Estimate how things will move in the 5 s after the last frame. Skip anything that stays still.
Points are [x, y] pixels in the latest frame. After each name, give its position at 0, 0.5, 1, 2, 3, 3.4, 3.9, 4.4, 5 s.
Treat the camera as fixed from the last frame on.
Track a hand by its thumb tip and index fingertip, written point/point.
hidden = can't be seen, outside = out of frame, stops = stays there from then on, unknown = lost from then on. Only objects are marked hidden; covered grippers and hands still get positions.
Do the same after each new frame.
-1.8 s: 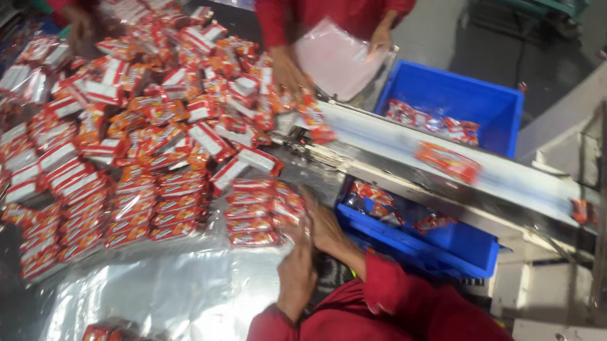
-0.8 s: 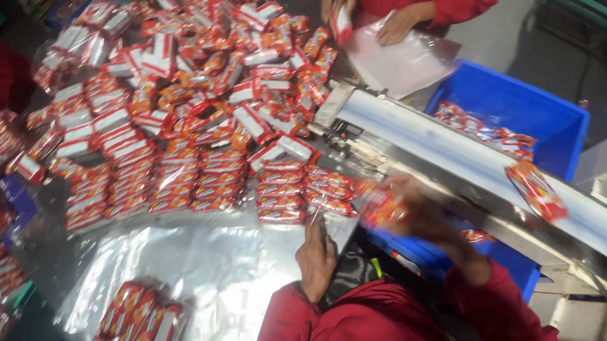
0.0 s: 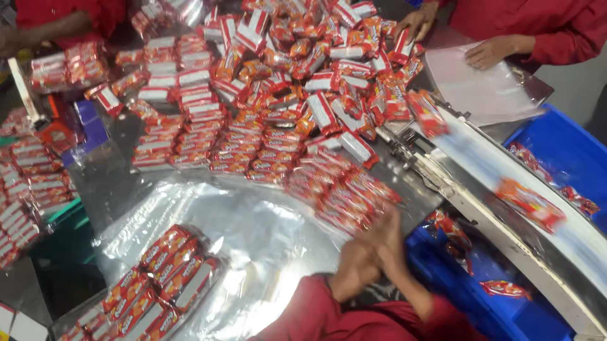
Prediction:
clear plastic bag of biscuit packets: [341, 192] [251, 157] [266, 154] stops
clear plastic bag of biscuit packets: hidden hidden hidden hidden [317, 250] [347, 223] [369, 204] [371, 212] [378, 205]
bunch of orange biscuit packets: hidden hidden outside [477, 127] [343, 224] [336, 226] [413, 201] stops
bunch of orange biscuit packets: hidden hidden hidden hidden hidden hidden [546, 215] [471, 162] [400, 247]
left hand: [378, 251]/[390, 221] [291, 237]/[282, 220] [269, 255]/[264, 240] [330, 251]/[328, 250] [305, 234]/[302, 223] [342, 284]/[347, 243] [365, 250]/[372, 227] [367, 254]/[365, 230] [365, 253]/[371, 216]
right hand: [365, 221]/[379, 194] [295, 191]/[291, 153] [514, 246]/[541, 230] [440, 150]/[473, 109] [344, 244]/[348, 205] [336, 249]/[345, 219] [414, 223]/[428, 198] [466, 174]/[483, 149] [411, 244]/[410, 220]

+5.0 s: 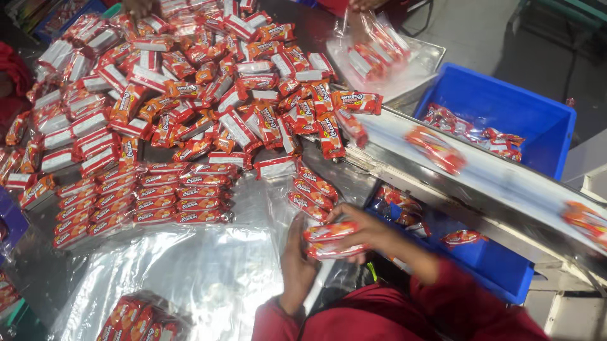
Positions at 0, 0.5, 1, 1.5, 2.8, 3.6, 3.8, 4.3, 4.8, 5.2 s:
clear plastic bag of biscuit packets: [305, 207] [275, 216] [287, 206] [262, 200] [295, 217] [298, 193] [294, 188] [293, 184] [280, 193] [181, 196]
bunch of orange biscuit packets: [334, 241] [277, 222] hidden hidden hidden hidden hidden hidden hidden hidden
bunch of orange biscuit packets: hidden hidden [398, 142] [375, 138] [343, 247] [322, 195] [322, 195] hidden hidden hidden
bunch of orange biscuit packets: hidden hidden hidden hidden hidden [409, 149] [425, 137] [332, 227] hidden hidden
left hand: [309, 257]/[300, 220] [314, 261]/[313, 223] [307, 268]/[291, 219] [284, 248]/[269, 220] [338, 290]/[347, 239] [313, 232]/[313, 219] [319, 256]/[328, 225] [322, 253]/[304, 214] [324, 255]/[293, 228] [298, 264]/[270, 237]
right hand: [340, 235]/[335, 212] [295, 235]/[288, 208] [376, 198]/[380, 171] [341, 141]/[347, 105] [344, 252]/[349, 215] [413, 162]/[418, 137] [412, 157]/[426, 122] [321, 238]/[327, 209] [317, 212]/[324, 187] [287, 226]/[274, 196]

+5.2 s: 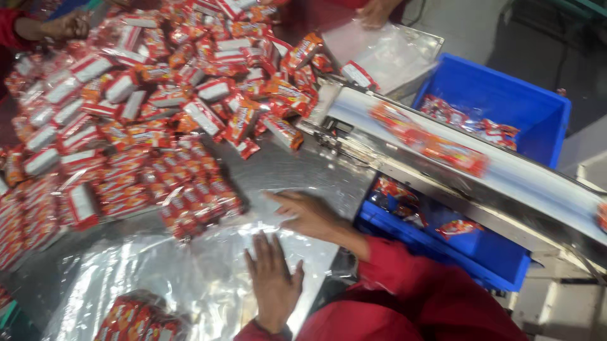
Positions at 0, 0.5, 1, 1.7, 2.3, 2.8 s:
clear plastic bag: hidden [249, 266] [249, 266] [267, 250] [248, 269] [281, 221]
bunch of orange biscuit packets: hidden [387, 139] [417, 123] [324, 191] [300, 240] [290, 204]
left hand: [302, 261]/[273, 236] [293, 249]/[295, 242] [300, 248]/[301, 248] [290, 242]/[292, 239] [264, 251]/[251, 235] [301, 262]/[301, 246]
right hand: [288, 224]/[274, 194] [397, 155]/[397, 133] [408, 140]/[415, 107] [324, 218]/[324, 171] [316, 245]/[296, 220] [295, 217]/[296, 190]

